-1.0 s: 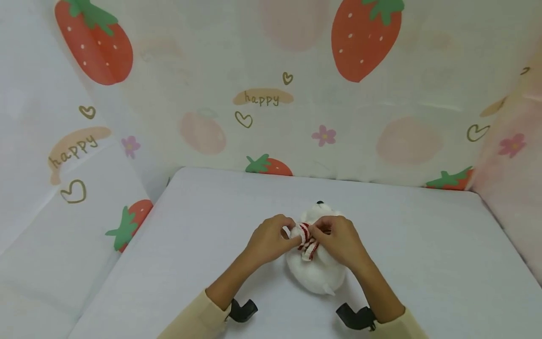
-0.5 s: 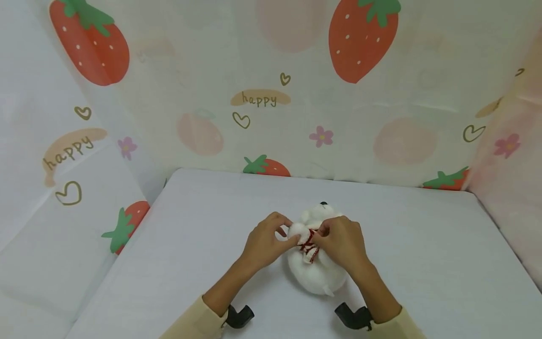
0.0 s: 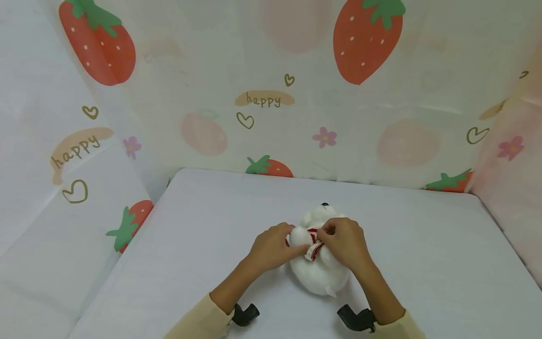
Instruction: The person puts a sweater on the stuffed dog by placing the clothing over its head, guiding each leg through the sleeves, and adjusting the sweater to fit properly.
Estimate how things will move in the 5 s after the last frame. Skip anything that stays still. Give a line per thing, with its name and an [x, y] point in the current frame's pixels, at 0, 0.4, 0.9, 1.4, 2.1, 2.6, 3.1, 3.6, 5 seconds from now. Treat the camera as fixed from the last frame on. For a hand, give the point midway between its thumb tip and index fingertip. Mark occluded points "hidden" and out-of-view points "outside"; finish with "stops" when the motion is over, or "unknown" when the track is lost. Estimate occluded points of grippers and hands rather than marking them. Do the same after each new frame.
red and white striped sweater: [314, 243] [316, 244] [326, 242] [329, 238] [331, 240] [333, 238] [345, 241] [342, 234] [330, 232]
left hand: [297, 238] [299, 235] [311, 237] [318, 233] [331, 234] [330, 231] [333, 233] [328, 230] [324, 225]
right hand: [313, 229] [315, 235] [324, 229] [336, 242] [330, 235] [329, 234] [337, 236] [336, 233] [327, 236]

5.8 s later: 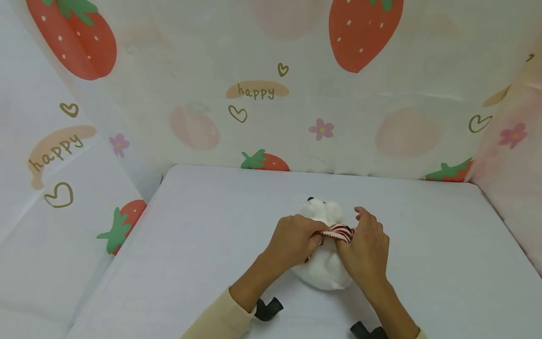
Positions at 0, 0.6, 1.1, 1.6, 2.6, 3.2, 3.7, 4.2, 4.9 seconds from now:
red and white striped sweater: [338, 233] [341, 233] [339, 235] [337, 237] [339, 240] [339, 242] [328, 242] stops
left hand: [318, 228] [314, 238] [326, 235] [325, 233] [326, 241] [331, 249] [312, 227] [293, 241] [291, 238]
right hand: [341, 218] [343, 217] [335, 220] [329, 226] [341, 229] [336, 235] stops

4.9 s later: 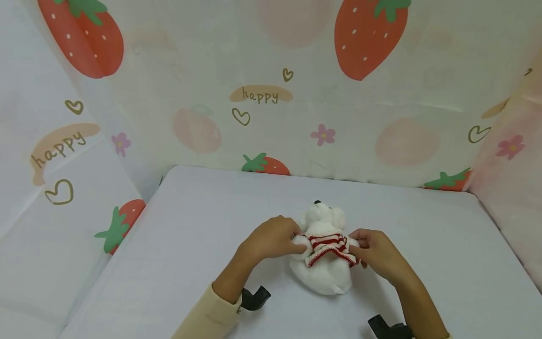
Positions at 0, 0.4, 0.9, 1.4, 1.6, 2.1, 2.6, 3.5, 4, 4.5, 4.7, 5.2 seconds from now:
left hand: [292, 242] [289, 242] [292, 240] [291, 238] [292, 239] [300, 229] [300, 231] [301, 231] [302, 227] [302, 240] [301, 239] [297, 235]
right hand: [336, 240] [336, 242] [336, 241] [336, 240] [336, 242] [345, 232] [341, 238] [339, 231] [338, 233] [336, 243] [337, 243] [341, 246]

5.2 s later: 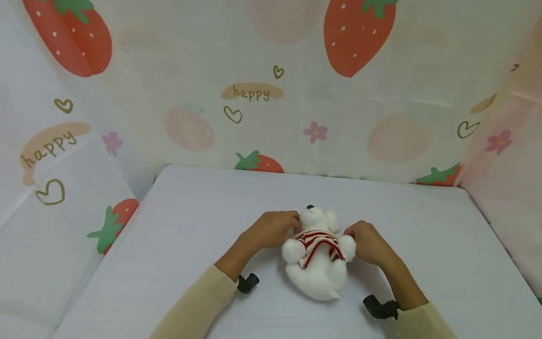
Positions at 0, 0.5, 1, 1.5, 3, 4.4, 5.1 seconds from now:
left hand: [290, 232] [291, 252] [291, 256] [297, 258] [286, 263] [294, 241] [297, 232]
right hand: [333, 242] [337, 246] [351, 241] [342, 259] [344, 270] [333, 243] [338, 238]

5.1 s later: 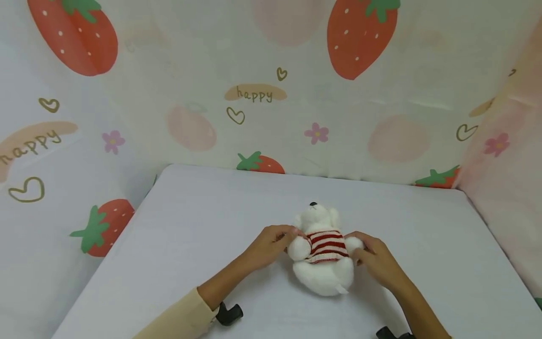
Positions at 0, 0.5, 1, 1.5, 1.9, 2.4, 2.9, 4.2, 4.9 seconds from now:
right hand: [339, 238] [329, 227] [335, 232] [328, 225] [332, 236] [331, 237] [334, 239] [332, 238] [338, 240]

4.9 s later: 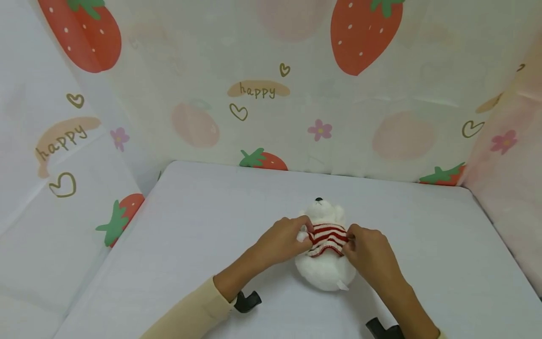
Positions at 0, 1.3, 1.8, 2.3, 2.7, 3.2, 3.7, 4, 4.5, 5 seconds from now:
white stuffed dog: [326, 248] [325, 248] [324, 248] [325, 247] [326, 247] [325, 247] [327, 245] [326, 247] [326, 247] [323, 222]
left hand: [304, 232] [306, 236] [308, 237] [298, 237] [297, 252] [284, 246] [300, 225] [303, 224] [306, 232] [305, 215]
right hand: [340, 237] [333, 243] [333, 241] [340, 246] [339, 254] [345, 251] [336, 221] [331, 224] [334, 232] [324, 219]

